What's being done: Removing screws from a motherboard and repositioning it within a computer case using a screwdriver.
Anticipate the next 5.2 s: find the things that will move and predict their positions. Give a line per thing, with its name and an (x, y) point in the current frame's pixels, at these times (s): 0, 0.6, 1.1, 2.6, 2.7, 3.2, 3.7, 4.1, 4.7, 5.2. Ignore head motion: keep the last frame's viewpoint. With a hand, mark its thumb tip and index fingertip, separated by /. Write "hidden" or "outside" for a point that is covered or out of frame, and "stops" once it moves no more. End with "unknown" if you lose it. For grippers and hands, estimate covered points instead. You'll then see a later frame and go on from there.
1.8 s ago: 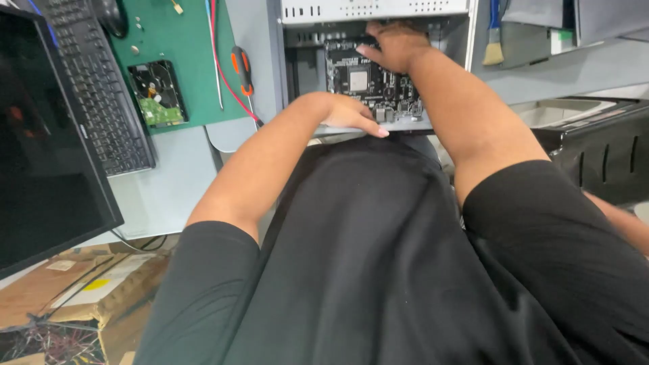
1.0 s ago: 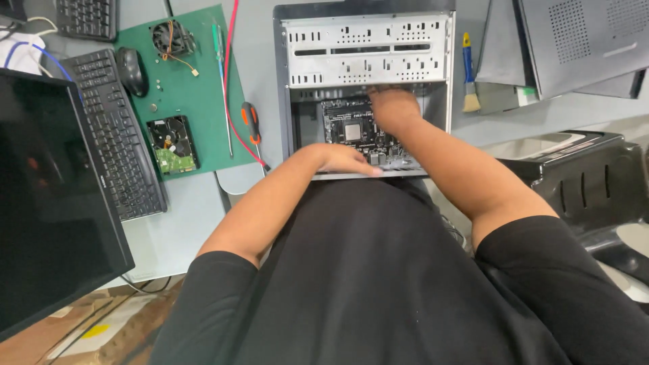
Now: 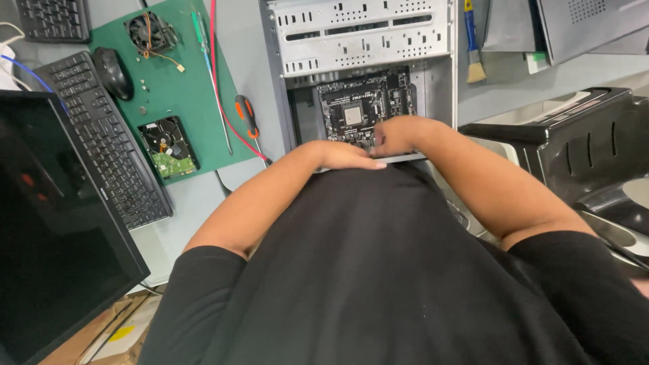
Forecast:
black motherboard: (367, 113) (366, 121) (369, 120) (368, 122) (368, 124) (370, 123) (369, 125) (369, 124) (366, 125) (364, 129)
left hand: (388, 169)/(371, 166) (383, 164)/(366, 168) (378, 163)/(363, 167) (370, 162)/(357, 166) (369, 164)/(356, 166) (367, 163)/(355, 162) (367, 170)/(354, 171) (364, 169)/(352, 176) (366, 165)/(354, 167) (365, 169)/(355, 169)
right hand: (370, 155)/(382, 144) (368, 152)/(385, 147) (370, 151)/(389, 148) (349, 117)/(353, 84) (351, 115)/(354, 85) (345, 106)/(356, 81) (340, 107)/(346, 86) (339, 109)/(345, 88) (338, 109)/(342, 93) (345, 113)/(341, 99)

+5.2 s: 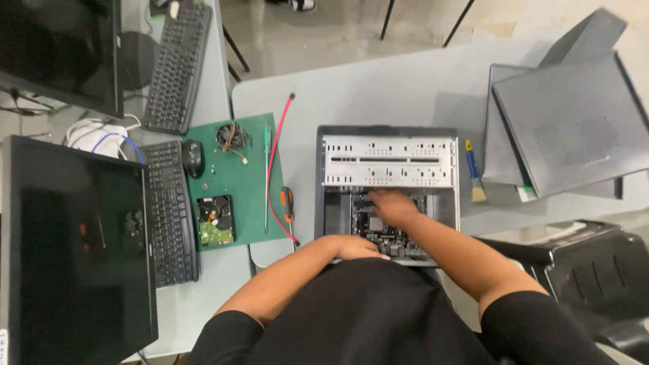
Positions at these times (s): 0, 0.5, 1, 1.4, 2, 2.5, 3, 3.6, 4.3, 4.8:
left hand: (390, 256)/(378, 257) (386, 255)/(379, 256) (388, 257)/(379, 256) (391, 260)/(377, 262) (363, 208)/(362, 213) (362, 215)/(352, 215) (364, 218)/(346, 209) (367, 221)/(347, 210) (377, 226)/(350, 214) (367, 219)/(347, 213)
right hand: (373, 209)/(370, 198) (372, 206)/(371, 197) (375, 210)/(369, 195) (382, 212)/(373, 196) (398, 214)/(414, 213) (382, 229)/(400, 233) (386, 221)/(394, 234) (386, 222)/(396, 227) (386, 223)/(396, 228) (391, 217)/(400, 223)

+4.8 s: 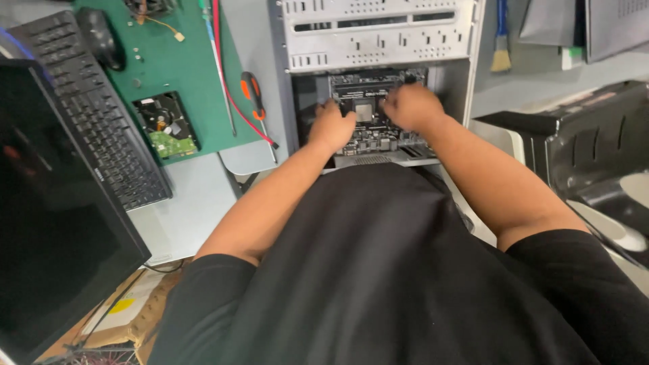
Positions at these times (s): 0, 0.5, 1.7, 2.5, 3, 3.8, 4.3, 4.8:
left hand: (355, 113)/(329, 103) (357, 124)/(335, 118) (381, 169)/(354, 141) (359, 166)/(341, 157) (362, 163)/(348, 149) (371, 119)/(348, 113) (227, 113)/(238, 114) (251, 102)/(237, 94)
right hand: (384, 104)/(395, 110) (402, 141)/(413, 146) (374, 137)/(403, 130) (387, 132)/(388, 136) (360, 112)/(348, 80) (357, 101)/(347, 84) (352, 100)/(342, 86) (358, 113)/(350, 110)

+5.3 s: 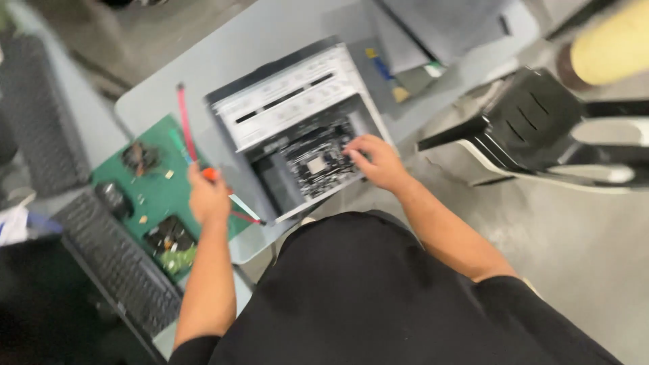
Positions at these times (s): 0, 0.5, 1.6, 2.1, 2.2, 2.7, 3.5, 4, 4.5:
orange and gray screwdriver: (223, 191) (199, 160) (295, 172) (336, 142) (347, 134) (334, 142) stops
left hand: (215, 174)/(196, 168) (209, 156)/(162, 137) (282, 190)/(286, 184) (124, 190)/(134, 193) (109, 197)/(112, 200) (132, 206)/(132, 202) (120, 221)/(122, 215) (161, 211)/(157, 205) (149, 205)/(149, 204)
right hand: (351, 151)/(346, 152) (368, 143)/(360, 146) (310, 143)/(301, 148) (348, 114)/(332, 127) (353, 116)/(339, 125) (334, 121)/(315, 131) (333, 120)/(319, 131) (334, 121)/(317, 130) (349, 117)/(332, 126)

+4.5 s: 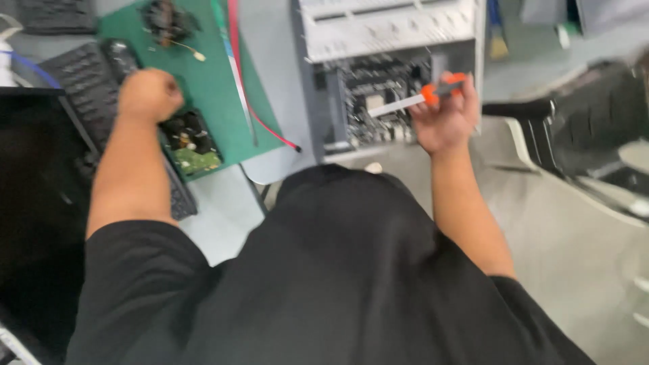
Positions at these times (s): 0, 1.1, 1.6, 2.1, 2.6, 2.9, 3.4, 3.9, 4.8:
orange and gray screwdriver: (428, 95) (507, 132) (527, 136) (533, 154) (442, 163) (424, 144) (440, 94) (397, 80) (369, 76)
small metal screw: hidden (404, 147) (427, 145) (424, 134) (379, 117) (355, 99) (372, 89) hidden hidden
left hand: (173, 95)/(171, 93) (395, 144)/(408, 138) (420, 144)/(431, 141) (419, 129)/(428, 130) (378, 109)/(379, 111) (354, 92)/(364, 91) (355, 103)/(369, 104) (351, 97)/(359, 91) (354, 99)/(345, 89)
right hand: (468, 78)/(444, 82) (595, 136)/(548, 116) (616, 151)/(578, 124) (590, 175)/(583, 145) (465, 183)/(466, 168) (442, 167)/(448, 146) (478, 94)/(473, 84) (416, 77)/(418, 71) (382, 71)/(389, 67)

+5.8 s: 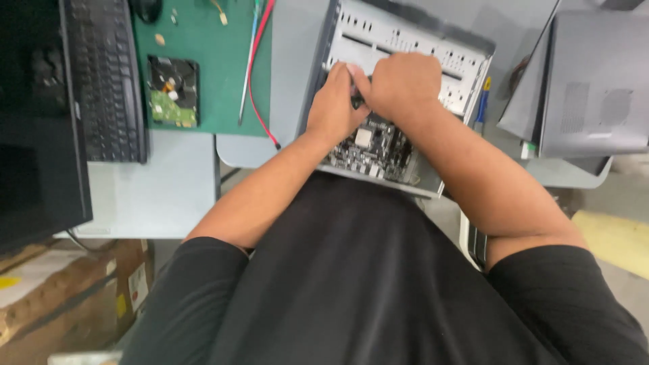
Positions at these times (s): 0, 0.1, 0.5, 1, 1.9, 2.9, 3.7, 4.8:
left hand: (368, 102)/(355, 86) (366, 96)/(354, 87) (362, 100)/(360, 83) (367, 99)/(363, 85) (358, 85)/(360, 86) (364, 101)/(371, 92) (369, 96)/(369, 87) (359, 103)/(364, 91)
right hand: (350, 67)/(391, 103) (354, 70)/(390, 93) (357, 88)/(383, 92) (368, 87)/(395, 93) (350, 78)/(395, 100) (357, 97)/(395, 94) (365, 91)/(385, 80) (355, 93)/(388, 108)

